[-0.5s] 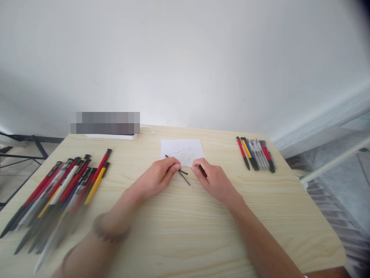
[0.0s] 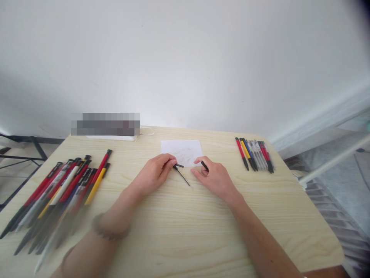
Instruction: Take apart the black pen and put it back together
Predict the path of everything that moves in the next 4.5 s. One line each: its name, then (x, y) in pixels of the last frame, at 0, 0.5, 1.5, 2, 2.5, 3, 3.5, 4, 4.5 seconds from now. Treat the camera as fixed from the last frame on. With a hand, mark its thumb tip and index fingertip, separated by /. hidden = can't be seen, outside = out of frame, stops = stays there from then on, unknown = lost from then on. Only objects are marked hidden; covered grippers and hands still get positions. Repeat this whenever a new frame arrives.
black pen clicker cap with clip: (179, 166) (180, 166) (156, 183) (134, 177) (134, 177) (133, 178) (133, 179) stops
black pen barrel: (205, 166) (209, 163) (195, 168) stops
left hand: (176, 162)/(177, 165) (176, 162)/(178, 166) (152, 178)/(154, 186) (127, 182)/(137, 177) (127, 182)/(136, 177) (127, 182)/(136, 177) (127, 184)/(137, 179) stops
right hand: (196, 170)/(195, 165) (207, 165)/(202, 150) (168, 147)/(166, 148) (137, 143)/(140, 138) (134, 141)/(138, 142) (137, 142)/(139, 143) (132, 143)/(141, 140) (120, 144)/(122, 134) (117, 143)/(117, 126)

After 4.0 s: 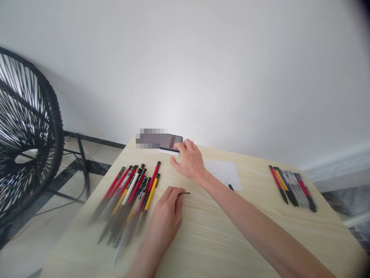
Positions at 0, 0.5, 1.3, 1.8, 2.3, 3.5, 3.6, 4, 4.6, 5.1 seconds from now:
black pen clicker cap with clip: (186, 193) (186, 194) (186, 194) (186, 195) (186, 195) (220, 178) (221, 180) (224, 185) (224, 186) (225, 188)
left hand: (182, 197)/(188, 193) (182, 198)/(189, 194) (182, 198)/(189, 194) (182, 199)/(189, 195) (183, 198)/(189, 195) (223, 184)/(218, 179) (224, 186)/(219, 180) (226, 191)/(224, 185) (224, 192)/(221, 185) (225, 196)/(224, 188)
right hand: (174, 158)/(175, 149) (171, 157)/(173, 142) (185, 164)/(178, 159) (183, 156)/(182, 155) (185, 159)/(182, 158) (236, 187)/(229, 182) (234, 188)/(230, 183) (233, 190)/(230, 189) stops

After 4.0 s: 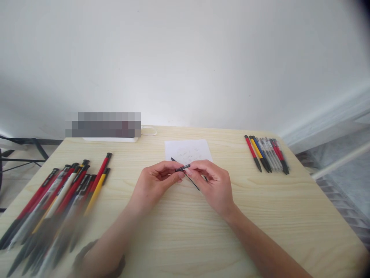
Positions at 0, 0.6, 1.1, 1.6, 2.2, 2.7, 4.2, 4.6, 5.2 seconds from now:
right hand: (192, 172)/(189, 171) (192, 173)/(187, 171) (190, 176)/(188, 173) (191, 176)/(189, 172) (192, 176)/(190, 175) (193, 177)/(188, 176) (203, 168)/(198, 168) (202, 168)/(199, 169) (190, 179)/(190, 176)

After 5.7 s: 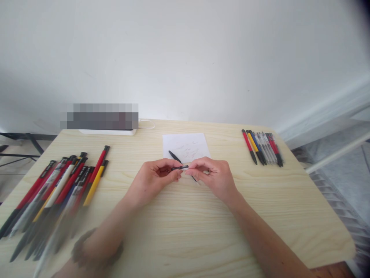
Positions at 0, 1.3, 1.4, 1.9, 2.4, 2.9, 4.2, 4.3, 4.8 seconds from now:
right hand: (187, 173)/(189, 172) (191, 170)/(183, 171) (191, 169)/(184, 170) (188, 168)/(183, 168) (188, 170)/(183, 165) (189, 167)/(188, 164) (192, 165)/(193, 165) (193, 165)/(194, 165) (190, 169)/(184, 168)

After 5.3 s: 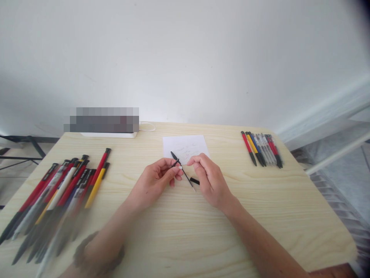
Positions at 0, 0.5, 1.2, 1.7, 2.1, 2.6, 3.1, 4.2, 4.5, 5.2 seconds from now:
black pen clicker cap with clip: (175, 163) (176, 164) (182, 170) (182, 168) (178, 164) (178, 165) (178, 164) (180, 167) stops
small white pen plunger: (185, 165) (195, 168) (195, 169) (197, 168) (198, 160) (203, 157) hidden (198, 158) hidden hidden
left hand: (182, 168)/(181, 169) (182, 170)/(181, 170) (182, 176)/(185, 170) stops
right hand: (197, 165)/(189, 166) (185, 171)/(182, 171) (187, 173)/(184, 175) (187, 171)/(184, 172) (195, 164)/(192, 165) (196, 166)/(189, 166) (193, 169)/(187, 162) (197, 160)/(194, 159) (202, 159)/(195, 157) (190, 171)/(188, 169)

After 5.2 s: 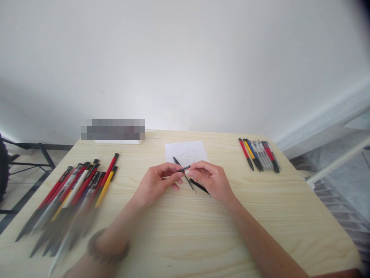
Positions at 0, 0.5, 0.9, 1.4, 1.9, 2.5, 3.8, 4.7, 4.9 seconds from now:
left hand: (183, 175)/(185, 171) (185, 177)/(184, 174) (183, 174)/(181, 172) (178, 170)/(177, 167) (179, 171)/(178, 168) (179, 171)/(178, 168) (183, 177)/(185, 176) stops
right hand: (191, 173)/(189, 172) (189, 172)/(189, 172) (196, 166)/(194, 164) (204, 166)/(199, 166) (204, 170)/(199, 167) (198, 173)/(194, 173) (190, 178)/(190, 177) (190, 172)/(187, 174) (190, 173)/(186, 175)

